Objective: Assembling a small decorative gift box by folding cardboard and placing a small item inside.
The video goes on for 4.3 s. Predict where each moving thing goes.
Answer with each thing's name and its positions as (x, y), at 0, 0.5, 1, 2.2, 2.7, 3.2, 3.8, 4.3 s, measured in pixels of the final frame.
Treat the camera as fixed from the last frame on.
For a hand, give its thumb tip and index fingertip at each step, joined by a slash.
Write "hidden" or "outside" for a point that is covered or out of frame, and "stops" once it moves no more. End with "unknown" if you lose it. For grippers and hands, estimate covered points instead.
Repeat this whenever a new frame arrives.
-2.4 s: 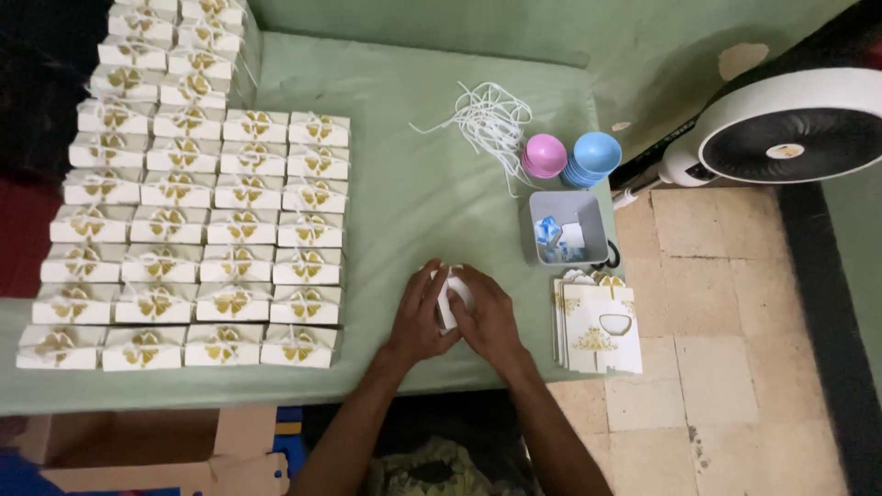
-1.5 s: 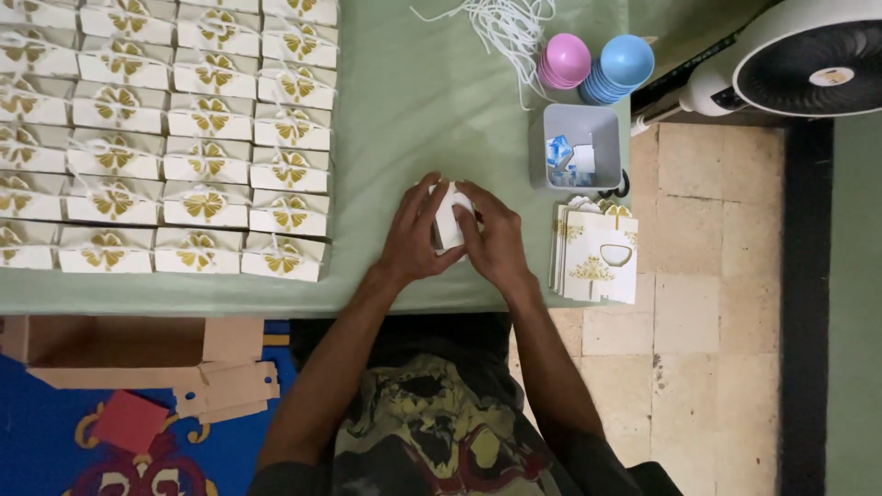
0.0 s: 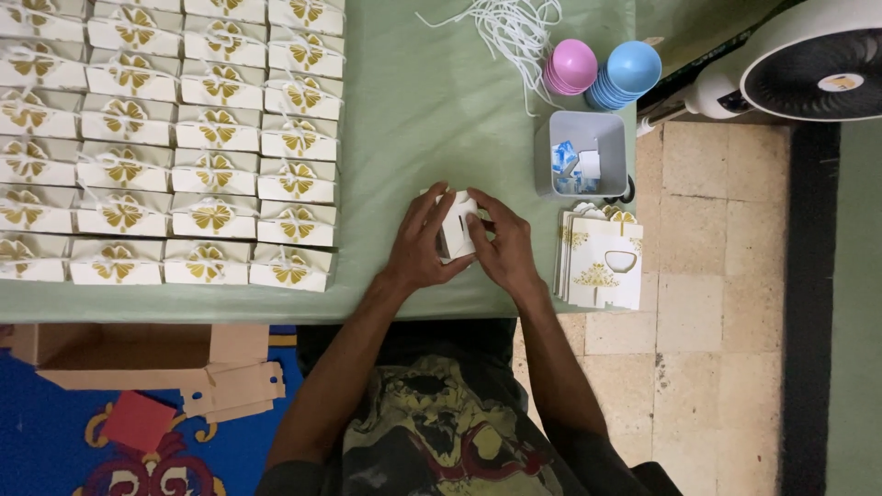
left hand: (477, 254)/(453, 191) (478, 253)/(453, 191) (477, 254)/(454, 193) (478, 254)/(454, 194) (477, 253)/(454, 193) (477, 253)/(452, 192) (478, 256)/(453, 191) (478, 249)/(437, 180)

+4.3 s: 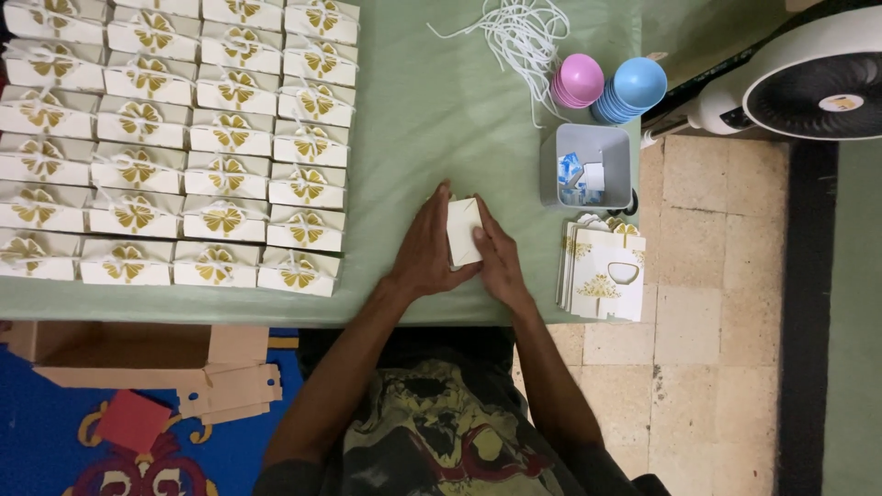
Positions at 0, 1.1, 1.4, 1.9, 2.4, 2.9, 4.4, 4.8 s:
left hand: (484, 258)/(446, 189) (483, 263)/(449, 192) (474, 259)/(450, 193) (484, 272)/(449, 192) (432, 244)/(413, 182) (424, 216)/(443, 224) (458, 237)/(444, 192) (456, 237)/(447, 194)
right hand: (479, 228)/(478, 199) (477, 226)/(478, 195) (477, 229)/(478, 197) (484, 226)/(479, 199) (502, 242)/(510, 209) (486, 245)/(498, 215) (470, 242)/(504, 199) (461, 249)/(481, 199)

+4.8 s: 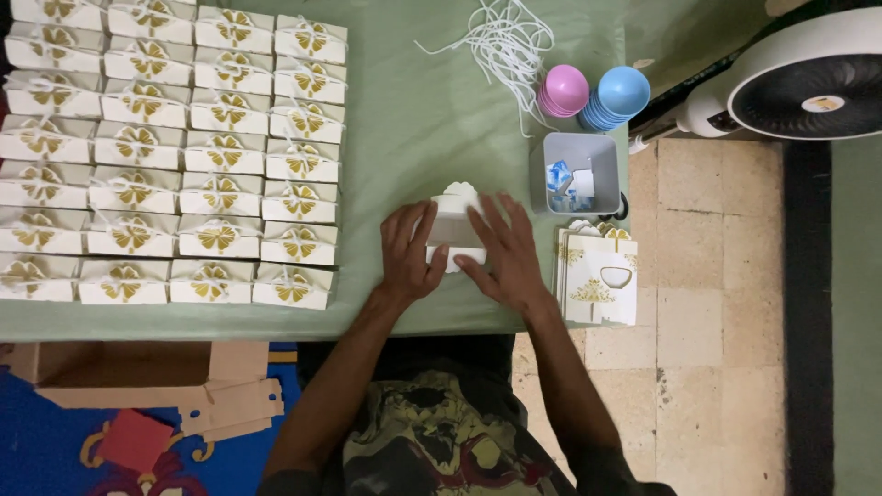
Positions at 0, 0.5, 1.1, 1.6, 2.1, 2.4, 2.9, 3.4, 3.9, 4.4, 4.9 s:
left hand: (446, 247)/(436, 205) (469, 249)/(468, 210) (470, 254)/(445, 202) (470, 258)/(438, 202) (472, 256)/(440, 210) stops
right hand: (451, 258)/(469, 208) (456, 255)/(466, 204) (455, 256)/(464, 210) (456, 258)/(467, 204) (452, 253)/(461, 210) (455, 248)/(465, 213) (475, 266)/(493, 188) (563, 176)/(569, 157) (623, 112)/(643, 98) (589, 111)/(605, 95) (555, 113)/(555, 110)

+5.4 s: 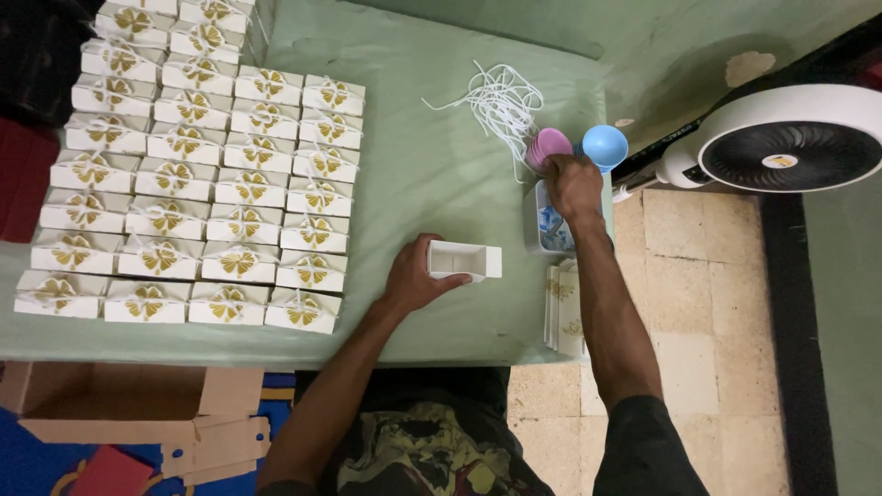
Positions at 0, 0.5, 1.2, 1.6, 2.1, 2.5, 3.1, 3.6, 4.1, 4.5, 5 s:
small pink bowl: (554, 146) (559, 148) (490, 199) (484, 211) (479, 215) (480, 215) (490, 211) (460, 258) stops
right hand: (549, 162)/(548, 162) (564, 158)/(560, 157) (490, 228)/(490, 220) (477, 243)/(500, 214) (472, 248)/(489, 219) (488, 213)/(492, 210) (511, 221)/(518, 224) (487, 264)/(488, 274) (478, 273)/(483, 279) stops

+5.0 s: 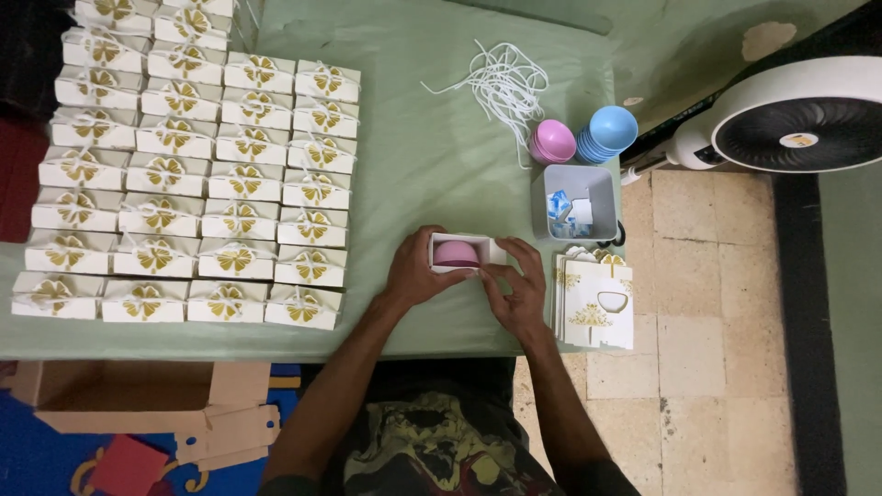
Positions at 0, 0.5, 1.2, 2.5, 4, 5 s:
right hand: (482, 268)/(484, 268) (475, 279)/(476, 276) outside (507, 311)/(506, 307) (566, 193)/(566, 184) (555, 210)/(557, 196)

